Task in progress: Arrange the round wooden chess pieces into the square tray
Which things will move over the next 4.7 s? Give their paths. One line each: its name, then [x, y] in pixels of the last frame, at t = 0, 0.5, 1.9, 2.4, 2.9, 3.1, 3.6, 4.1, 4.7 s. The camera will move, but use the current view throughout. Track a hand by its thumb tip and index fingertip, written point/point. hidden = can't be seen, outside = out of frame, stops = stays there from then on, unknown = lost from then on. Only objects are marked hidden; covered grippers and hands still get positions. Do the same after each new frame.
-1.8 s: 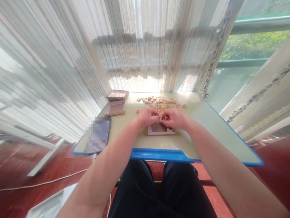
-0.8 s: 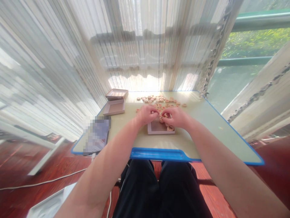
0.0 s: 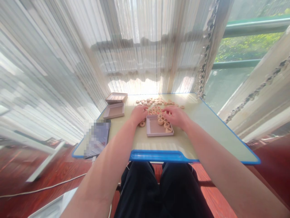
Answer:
round wooden chess piece: hidden [148, 105] [156, 116] [157, 124] [160, 127] stops
left hand: [147, 110]/[148, 109] [149, 109]/[149, 104] [154, 116]/[156, 113] [155, 124]/[156, 123] [159, 128]/[157, 127] [159, 128]/[159, 126] [160, 127]/[160, 126] [161, 124]/[159, 123] [147, 107]/[147, 107]
right hand: [165, 114]/[162, 113] [165, 113]/[163, 113] [158, 126]/[158, 125] [159, 129]/[160, 127] [165, 118]/[163, 119] [166, 117]/[164, 119] [169, 113]/[166, 114] [179, 110]/[177, 109] [174, 108]/[172, 108]

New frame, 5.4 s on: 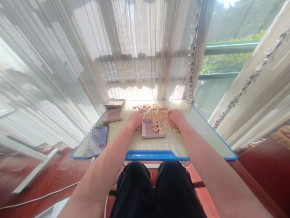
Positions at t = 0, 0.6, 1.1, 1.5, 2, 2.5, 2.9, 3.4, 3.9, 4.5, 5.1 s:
round wooden chess piece: hidden hidden hidden hidden hidden [168, 112] [171, 112] [168, 114] [157, 114] [152, 122] [152, 123]
left hand: [142, 113]/[143, 113] [143, 114]/[144, 114] [144, 115]/[145, 116] [145, 118]/[147, 119] [145, 119]/[147, 119] [145, 119]/[146, 119] [144, 119]/[146, 120] [145, 117]/[145, 119] [144, 116]/[144, 118] [149, 123]/[148, 123] [151, 126]/[149, 125]
right hand: [171, 114]/[168, 113] [172, 114]/[171, 112] [172, 115]/[169, 115] [166, 116]/[165, 116] [170, 115]/[170, 115] [169, 115]/[168, 113] [174, 116]/[170, 113] [169, 116]/[170, 115] [158, 116]/[158, 112] [156, 126]/[153, 125] [154, 126]/[153, 126]

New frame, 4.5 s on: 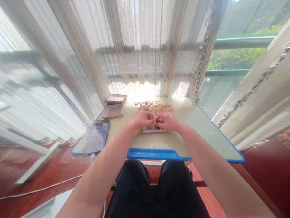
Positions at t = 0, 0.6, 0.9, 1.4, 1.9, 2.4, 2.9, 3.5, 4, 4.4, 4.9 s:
round wooden chess piece: hidden hidden hidden hidden hidden hidden [170, 114] [171, 109] [158, 111] [157, 111] [156, 111]
left hand: [151, 121]/[150, 120] [153, 124]/[151, 122] [153, 124]/[152, 122] [153, 121]/[151, 121] [153, 121]/[151, 121] [151, 120]/[151, 120] [150, 119]/[150, 119] [152, 118]/[151, 119] [157, 117]/[156, 112] [157, 114]/[156, 109] [157, 114]/[156, 111]
right hand: [158, 123]/[156, 122] [157, 124]/[156, 124] [157, 124]/[156, 124] [158, 123]/[157, 123] [159, 116]/[158, 118] [168, 113]/[165, 111] [170, 114]/[168, 114] [169, 110]/[169, 110] [159, 113]/[159, 112] [158, 111]/[158, 110] [157, 110]/[156, 110]

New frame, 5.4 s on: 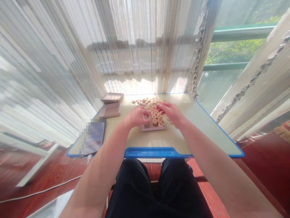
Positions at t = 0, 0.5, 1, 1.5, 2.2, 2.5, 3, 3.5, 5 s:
round wooden chess piece: [148, 117] [150, 123] [151, 125] [151, 126] [154, 126] stops
left hand: [147, 119]/[148, 118] [147, 125]/[150, 123] [151, 126]/[149, 125] [149, 126]/[150, 126] [152, 126]/[149, 125] [153, 125]/[149, 123] [151, 114]/[146, 117] [146, 116]/[147, 113] [150, 125]/[152, 113]
right hand: [158, 105]/[156, 108] [158, 106]/[157, 110] [157, 107]/[156, 111] [157, 107]/[156, 111] [163, 106]/[161, 107] [166, 109]/[161, 107] [162, 109]/[160, 108] [167, 110]/[165, 108] [166, 110]/[168, 109]

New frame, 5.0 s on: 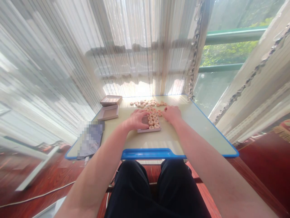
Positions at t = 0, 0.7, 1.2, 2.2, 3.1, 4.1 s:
round wooden chess piece: [165, 110] [162, 106] [155, 110] [154, 111] [149, 110] [149, 110]
left hand: [148, 126]/[150, 115] [144, 118]/[146, 110] [146, 115]/[146, 112] [146, 115]/[146, 115] [150, 115]/[148, 114] [149, 114]/[150, 111]
right hand: [164, 111]/[165, 111] [163, 106]/[162, 106] [153, 113]/[154, 111] [154, 112]/[153, 111] [151, 111]/[149, 110] [151, 112]/[150, 109]

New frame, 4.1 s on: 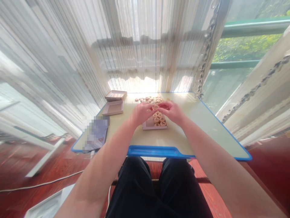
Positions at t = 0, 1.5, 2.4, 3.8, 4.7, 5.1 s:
round wooden chess piece: [156, 107] [157, 107] [157, 114] [157, 122] stops
left hand: [156, 111]/[157, 108] [156, 110]/[155, 109] [155, 117]/[156, 116] [156, 123]/[153, 125] [156, 125]/[155, 125] [154, 120]/[153, 122]
right hand: [158, 109]/[157, 106] [159, 108]/[157, 106] [159, 117]/[159, 113] [162, 124]/[159, 122] [167, 122]/[164, 122] [165, 113]/[163, 114]

